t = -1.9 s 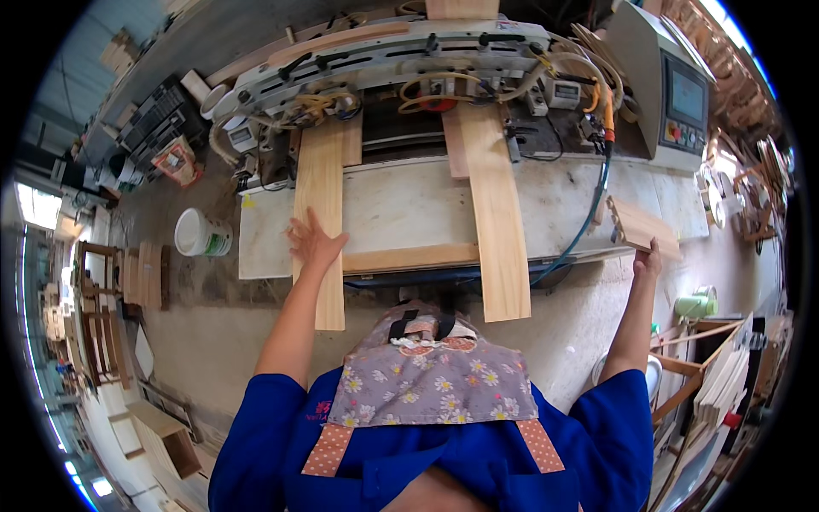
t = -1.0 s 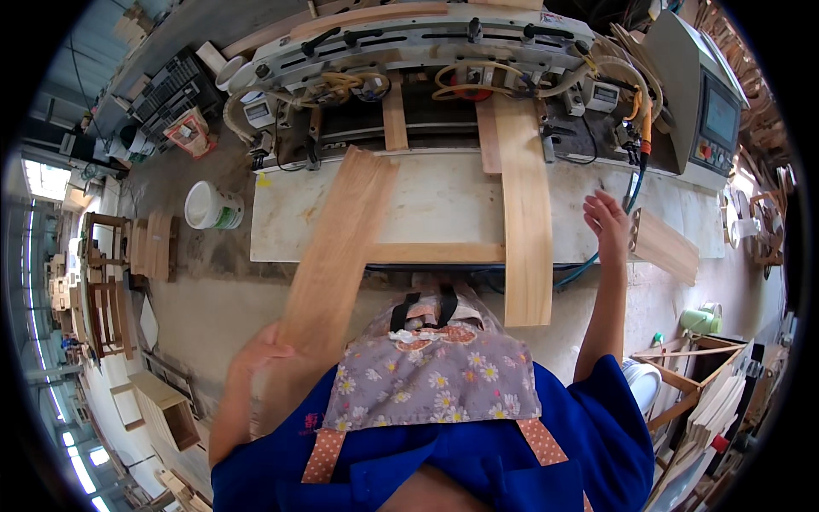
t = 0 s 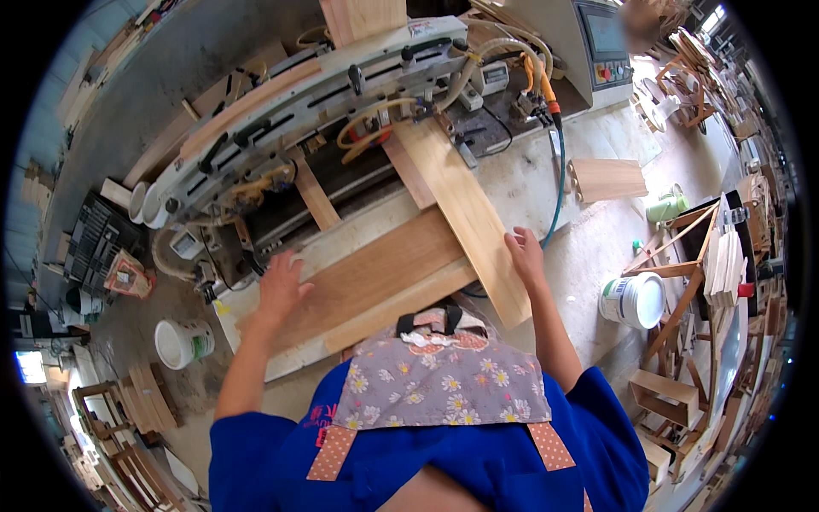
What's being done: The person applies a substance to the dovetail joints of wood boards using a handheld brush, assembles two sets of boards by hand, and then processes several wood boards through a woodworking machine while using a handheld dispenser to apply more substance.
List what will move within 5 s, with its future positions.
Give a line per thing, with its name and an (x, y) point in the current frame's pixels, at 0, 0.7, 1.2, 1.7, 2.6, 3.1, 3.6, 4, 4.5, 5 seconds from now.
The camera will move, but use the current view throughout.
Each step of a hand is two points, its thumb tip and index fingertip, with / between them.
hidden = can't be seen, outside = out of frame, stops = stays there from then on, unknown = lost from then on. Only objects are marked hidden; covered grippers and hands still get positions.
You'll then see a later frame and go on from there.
long pale dovetailed board: (467, 215) (467, 215) (467, 215) (467, 215) (467, 215) (467, 215) (467, 215) (467, 215) (478, 214) (482, 202)
short dovetailed board: (375, 17) (369, 2) (376, 5) outside (511, 146) (598, 183) (604, 181) (610, 147) stops
pinkish wooden backing board: (338, 23) (326, 22) (336, 28) outside (399, 34) stops
left hand: (311, 281)/(299, 261) (341, 1)/outside (347, 4)/(335, 5) outside (336, 35)/(327, 38) (343, 59)/(335, 54) (334, 68)/(329, 61) (331, 63)/(329, 54) (306, 171)/(306, 162) (370, 275)/(399, 255)
right hand: (506, 236)/(516, 229) (511, 122)/(539, 131) (537, 121)/(542, 120) (529, 75)/(512, 86) (516, 182)/(511, 155) (606, 179)/(610, 178) (595, 188)/(600, 191) (597, 150)/(599, 147) (501, 221)/(505, 225) (604, 281)/(609, 264)

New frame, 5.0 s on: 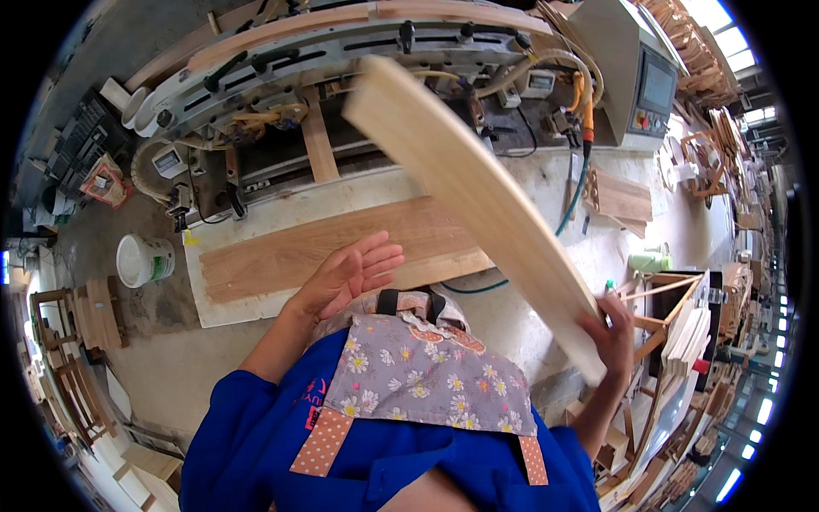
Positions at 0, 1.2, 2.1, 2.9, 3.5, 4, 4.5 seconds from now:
long pale dovetailed board: (484, 205) (350, 243) (372, 233) stops
flat metal-bladed hand tool: (571, 186) (568, 181) (496, 244) (482, 252) (481, 245) (486, 235) (492, 224)
left hand: (353, 251)/(385, 234) (281, 279)/(293, 282) (403, 217)/(392, 192) stops
right hand: (579, 321)/(588, 307) (564, 197)/(575, 200) (513, 274)/(511, 250) (494, 278)/(496, 260) (493, 270)/(494, 254) (503, 260)/(501, 245) (515, 245)/(509, 230)

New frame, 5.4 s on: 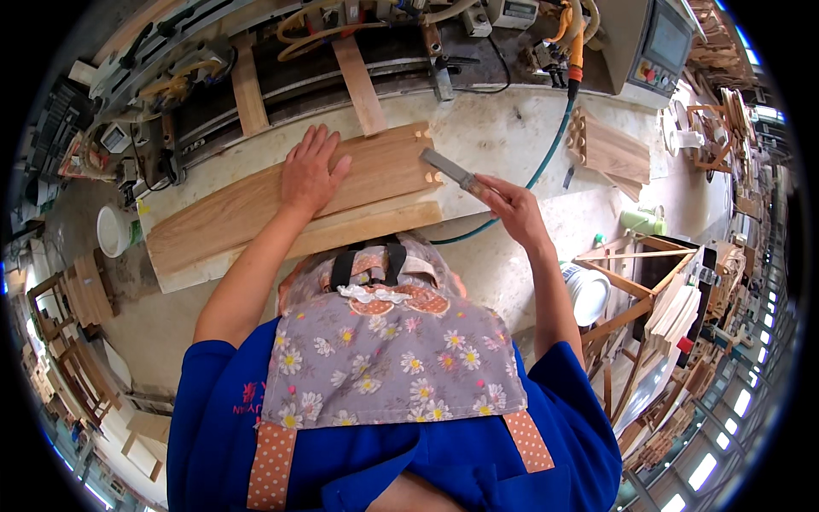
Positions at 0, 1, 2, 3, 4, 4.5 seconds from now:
long pale dovetailed board: (282, 198) (283, 198) (281, 191) (312, 189) (289, 194) (282, 189)
flat metal-bladed hand tool: (457, 174) (453, 167) (437, 150) (444, 185) (447, 162) (457, 170)
left hand: (346, 160)/(335, 135) (345, 160)/(335, 135) (343, 155)/(331, 131) (403, 128)/(407, 125) (407, 152)/(407, 134) (408, 133)/(406, 131)
right hand: (485, 193)/(481, 181) (478, 187)/(472, 177) (451, 175)/(452, 161) (466, 213)/(462, 199) (473, 173)/(461, 171) (479, 189)/(467, 180)

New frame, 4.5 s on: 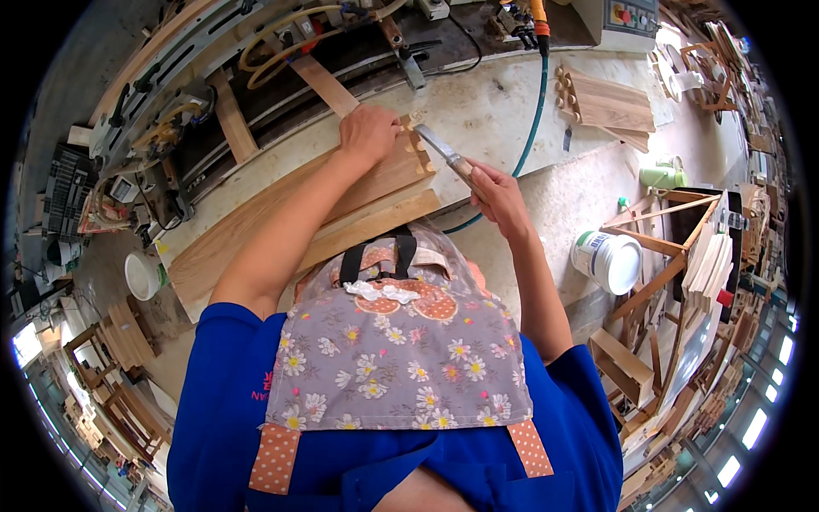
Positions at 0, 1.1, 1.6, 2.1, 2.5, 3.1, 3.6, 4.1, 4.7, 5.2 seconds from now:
flat metal-bladed hand tool: (448, 155) (434, 163) (429, 154) (452, 137) (445, 137) (440, 127) (452, 119) (439, 147) (449, 168) (436, 179)
left hand: (394, 129)/(392, 128) (377, 199)/(352, 144) (371, 201)/(350, 144) (365, 207)/(345, 149) (348, 214)/(327, 157) unknown
right hand: (474, 168)/(462, 163) (452, 186)/(452, 171) (447, 177)/(446, 162) (481, 147)/(476, 136) (476, 140)/(470, 131) (475, 131)/(466, 123) (479, 129)/(473, 125) (470, 148)/(460, 152) (478, 173)/(470, 172) (464, 199)/(449, 191)

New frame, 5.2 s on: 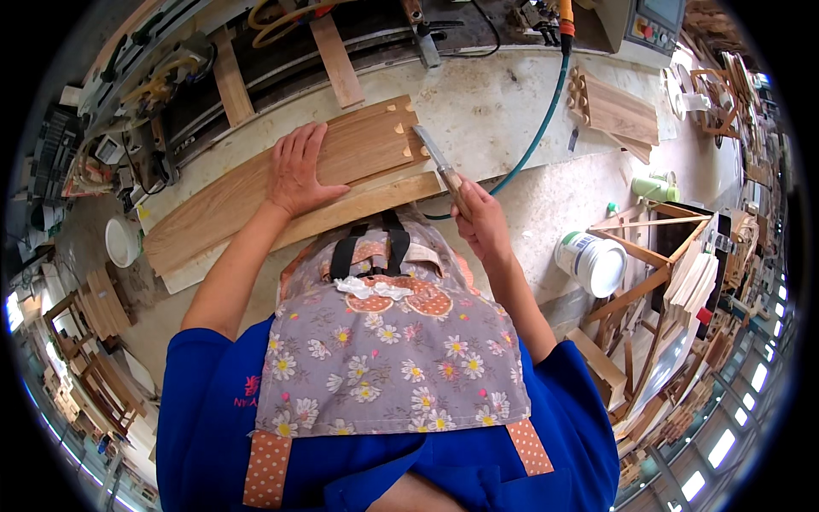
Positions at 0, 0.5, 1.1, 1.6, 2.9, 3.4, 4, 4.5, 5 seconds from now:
flat metal-bladed hand tool: (439, 163) (438, 171) (462, 183) (453, 180) (435, 190) (423, 172) (457, 180) (449, 187) (444, 168)
right hand: (466, 186)/(451, 176) (455, 199)/(456, 181) (492, 196)/(482, 188) (484, 196)/(468, 190) (460, 217)/(454, 199) (448, 208)/(447, 189) (489, 191)/(478, 185) (470, 218)/(469, 200) (468, 197)/(466, 183)

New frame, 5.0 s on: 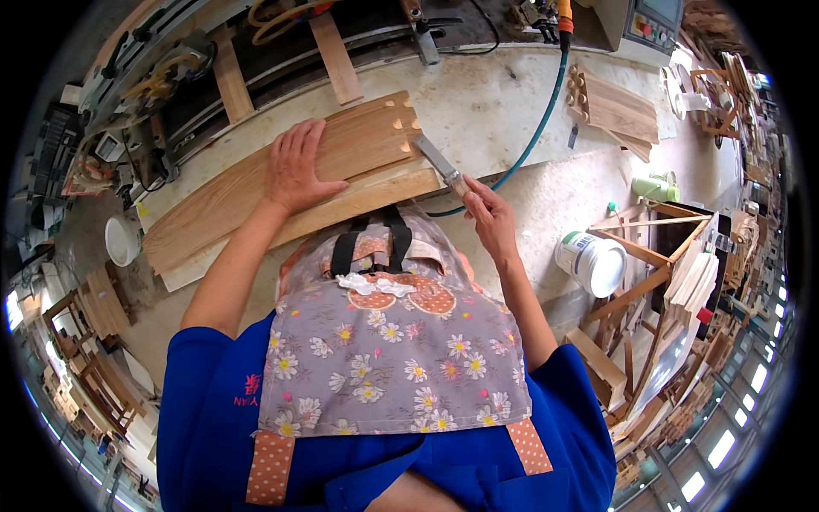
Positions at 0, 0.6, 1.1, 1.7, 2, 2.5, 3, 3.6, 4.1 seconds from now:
long pale dovetailed board: (269, 178) (269, 180) (247, 189) (219, 206) (224, 209) (213, 215) stops
flat metal-bladed hand tool: (443, 166) (473, 164) (480, 145) (254, 155) (131, 243) (140, 239) (149, 237) (137, 235) (135, 240)
left hand: (339, 182)/(323, 121) (340, 182)/(323, 121) (320, 184)/(296, 126) (302, 195)/(257, 144) (236, 192)/(213, 167) (223, 190)/(199, 168) stops
right hand: (467, 195)/(465, 181) (500, 183)/(500, 168) (514, 157)/(509, 147) (296, 155)/(279, 132) (145, 229)/(131, 221) (144, 228)/(139, 220) (145, 222)/(151, 211) (131, 222)/(138, 207) (134, 226)/(132, 216)

